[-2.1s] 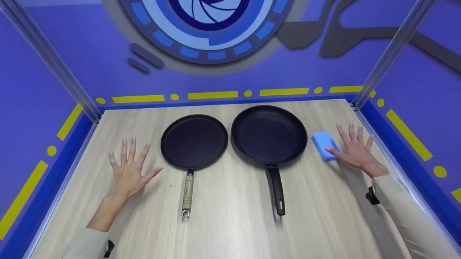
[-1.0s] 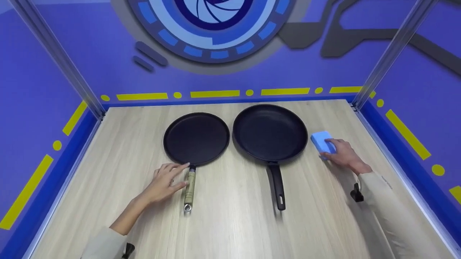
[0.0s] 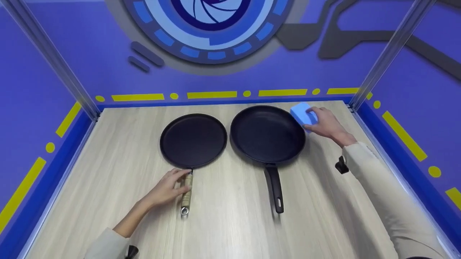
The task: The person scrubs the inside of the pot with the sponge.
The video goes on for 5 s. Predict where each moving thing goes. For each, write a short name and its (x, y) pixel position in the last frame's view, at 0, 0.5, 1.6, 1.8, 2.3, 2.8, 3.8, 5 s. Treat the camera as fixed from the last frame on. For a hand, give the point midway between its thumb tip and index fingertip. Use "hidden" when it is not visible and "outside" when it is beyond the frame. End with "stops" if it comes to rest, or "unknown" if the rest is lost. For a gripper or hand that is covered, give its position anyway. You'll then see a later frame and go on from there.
blue sponge: (304, 116) (265, 116) (196, 152) (194, 152) (188, 154) (185, 154) (179, 150) (196, 124)
right hand: (308, 122) (269, 121) (202, 157) (201, 158) (194, 161) (190, 161) (184, 156) (197, 129)

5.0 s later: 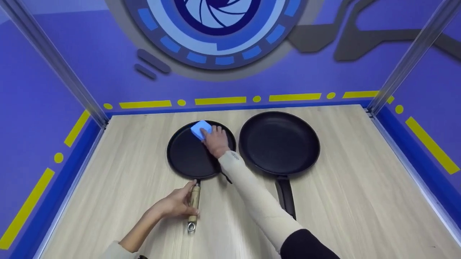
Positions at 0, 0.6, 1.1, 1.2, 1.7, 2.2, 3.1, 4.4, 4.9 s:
blue sponge: (203, 132) (215, 142) (211, 155) (207, 157) (196, 162) (195, 162) (180, 153) (214, 133) (217, 141)
right hand: (204, 137) (220, 149) (212, 163) (211, 166) (202, 170) (203, 170) (185, 160) (216, 139) (219, 147)

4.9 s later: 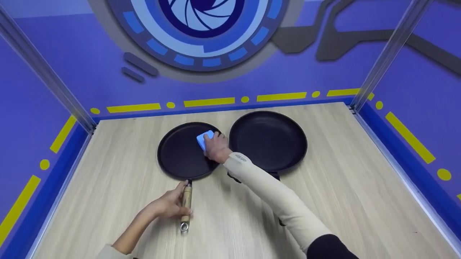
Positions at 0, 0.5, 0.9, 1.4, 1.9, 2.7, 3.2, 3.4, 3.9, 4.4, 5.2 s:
blue sponge: (207, 142) (198, 154) (187, 160) (175, 152) (185, 134) (182, 160) (183, 165) (184, 165) (186, 149) (198, 131) (192, 161)
right hand: (210, 148) (201, 162) (191, 168) (178, 158) (187, 143) (189, 168) (191, 171) (191, 170) (194, 153) (204, 137) (199, 168)

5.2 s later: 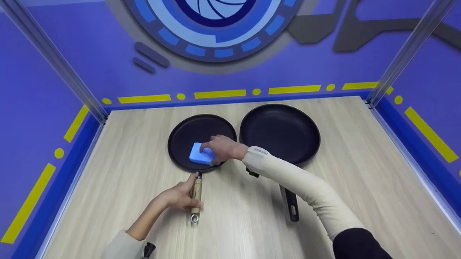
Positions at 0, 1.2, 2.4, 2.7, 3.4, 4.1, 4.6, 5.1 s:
blue sponge: (202, 154) (180, 140) (204, 124) (213, 125) (207, 125) (185, 132) (186, 151) (203, 156)
right hand: (209, 161) (185, 147) (206, 131) (217, 133) (204, 126) (186, 138) (191, 157) (211, 161)

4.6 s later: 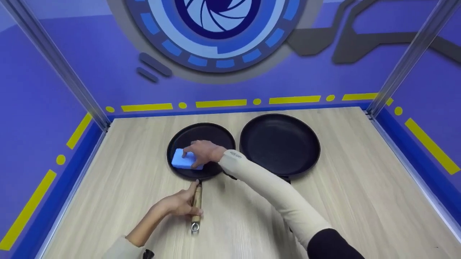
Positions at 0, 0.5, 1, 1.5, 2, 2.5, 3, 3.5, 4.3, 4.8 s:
blue sponge: (186, 160) (203, 165) (215, 147) (214, 141) (213, 140) (214, 141) (214, 141) (214, 140) (214, 141) (206, 158)
right hand: (191, 165) (211, 170) (221, 151) (220, 148) (221, 148) (221, 149) (221, 148) (223, 147) (221, 148) (212, 167)

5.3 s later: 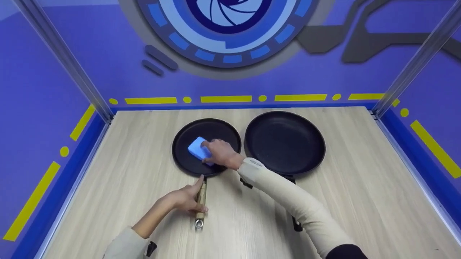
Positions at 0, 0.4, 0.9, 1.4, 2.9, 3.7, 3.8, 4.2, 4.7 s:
blue sponge: (201, 150) (221, 137) (216, 147) (195, 159) (287, 140) (285, 147) (281, 149) (264, 150) (262, 136)
left hand: (207, 194) (207, 193) (207, 194) (207, 194) (269, 189) (299, 201) (299, 199) stops
right hand: (206, 156) (227, 145) (220, 154) (203, 163) (291, 146) (286, 154) (283, 156) (267, 155) (264, 142)

